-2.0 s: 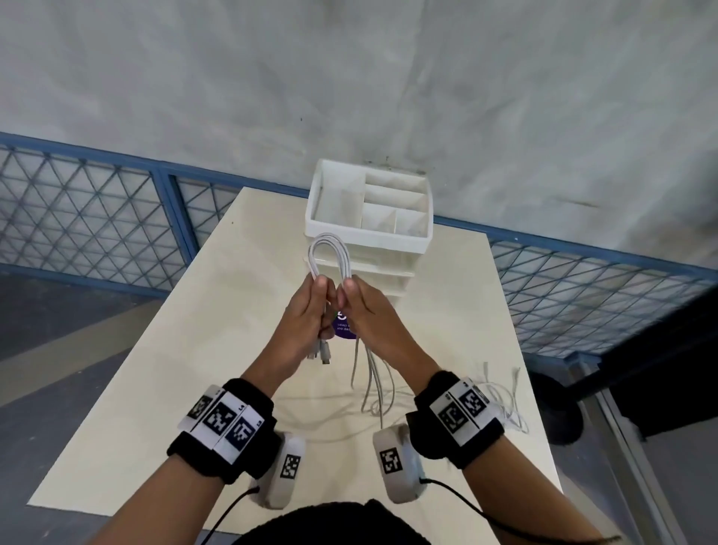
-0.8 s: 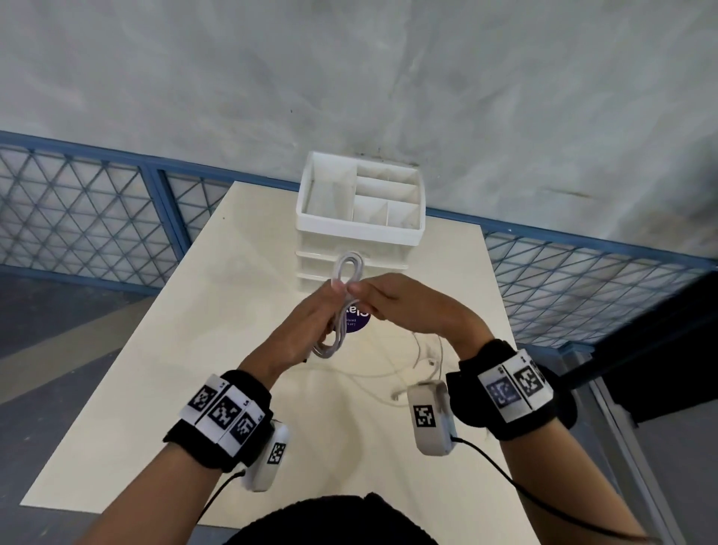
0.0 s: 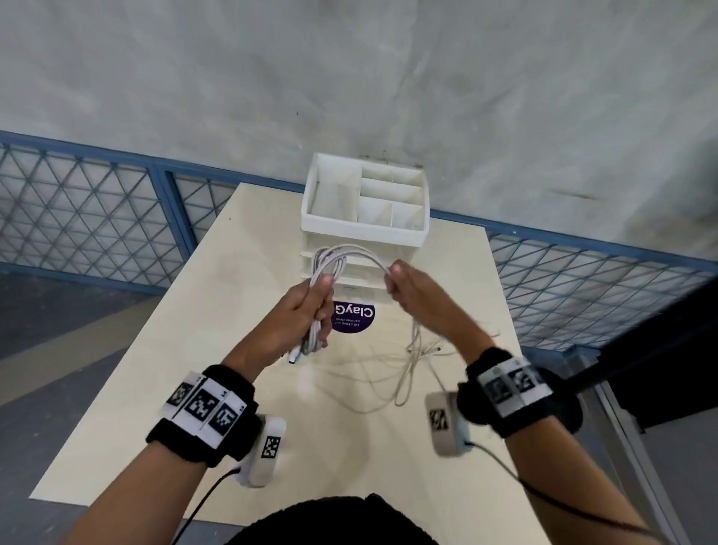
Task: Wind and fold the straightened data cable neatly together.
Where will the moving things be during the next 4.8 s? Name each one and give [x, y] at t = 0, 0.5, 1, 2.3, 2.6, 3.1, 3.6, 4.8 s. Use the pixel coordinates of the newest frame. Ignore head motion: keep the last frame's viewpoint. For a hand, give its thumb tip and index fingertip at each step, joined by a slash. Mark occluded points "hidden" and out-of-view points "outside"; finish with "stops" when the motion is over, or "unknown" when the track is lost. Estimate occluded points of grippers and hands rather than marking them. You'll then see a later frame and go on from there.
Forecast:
white data cable bundle: [329, 287] [336, 293] [332, 292] [357, 315] [354, 333] [325, 304] [315, 293] [315, 313]
left hand: [333, 273]/[326, 304] [344, 274]/[355, 289] [334, 262]/[357, 276] [369, 324]/[363, 328] [376, 321]/[363, 346] [333, 303]/[315, 328] [314, 296]/[297, 319] [325, 311]/[306, 335]
right hand: [392, 263]/[389, 291] [352, 273]/[351, 305] [341, 276]/[360, 316] [355, 280]/[384, 305] [351, 279]/[383, 300] [398, 286]/[390, 288] [389, 278]/[415, 295] [401, 281]/[392, 288]

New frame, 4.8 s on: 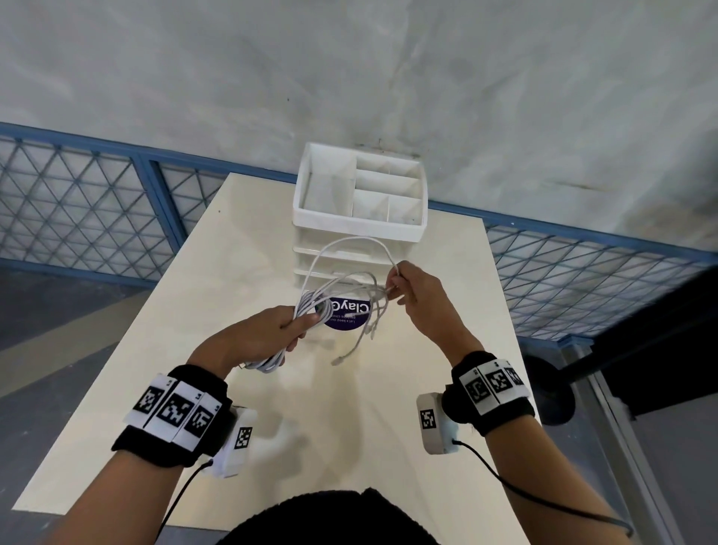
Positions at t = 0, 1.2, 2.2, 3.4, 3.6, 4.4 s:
white data cable bundle: [309, 315] [329, 346] [327, 301] [320, 298] [320, 300] [343, 314]
left hand: [319, 313]/[299, 338] [354, 345]/[322, 364] [343, 287]/[359, 300] [339, 276]/[341, 303] [340, 274]/[350, 305] [369, 304]/[368, 290]
right hand: [399, 279]/[389, 287] [351, 284]/[361, 298] [345, 285]/[329, 286] [343, 299]/[335, 313] [342, 309]/[337, 326] [334, 354]/[325, 352]

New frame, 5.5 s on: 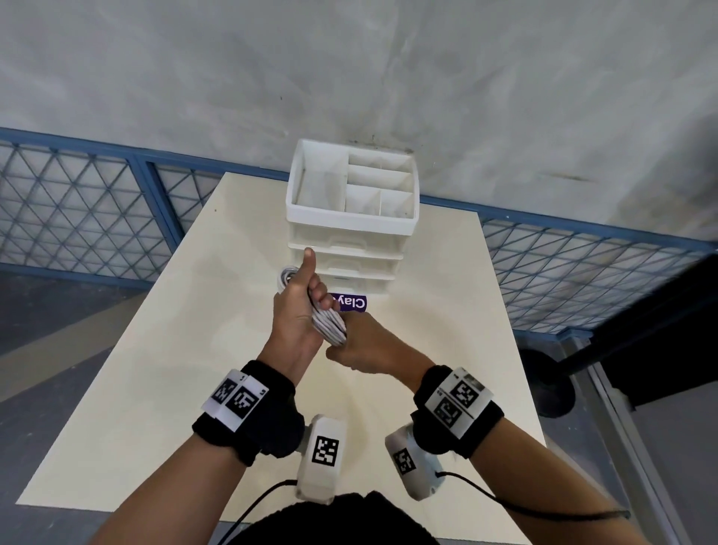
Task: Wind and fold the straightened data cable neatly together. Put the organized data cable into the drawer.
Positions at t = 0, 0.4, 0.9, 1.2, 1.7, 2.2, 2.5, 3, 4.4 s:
white data cable bundle: [317, 311] [324, 310] [343, 319] [385, 311] [401, 295] [353, 274] [363, 269] [354, 273] [365, 263]
left hand: [313, 249]/[307, 288] [332, 265]/[315, 291] [354, 276]/[341, 294] [331, 255]/[350, 277] [330, 259]/[342, 274] [331, 293]/[347, 299] [332, 293]/[344, 300] [332, 294]/[348, 302] [332, 267]/[343, 277]
right hand: [331, 351]/[335, 348] [329, 345]/[327, 335] [347, 344]/[352, 348] [388, 335]/[394, 340] [403, 319]/[410, 324] [363, 297]/[370, 292] [366, 291]/[371, 291] [359, 289]/[372, 284] [418, 351]/[440, 364]

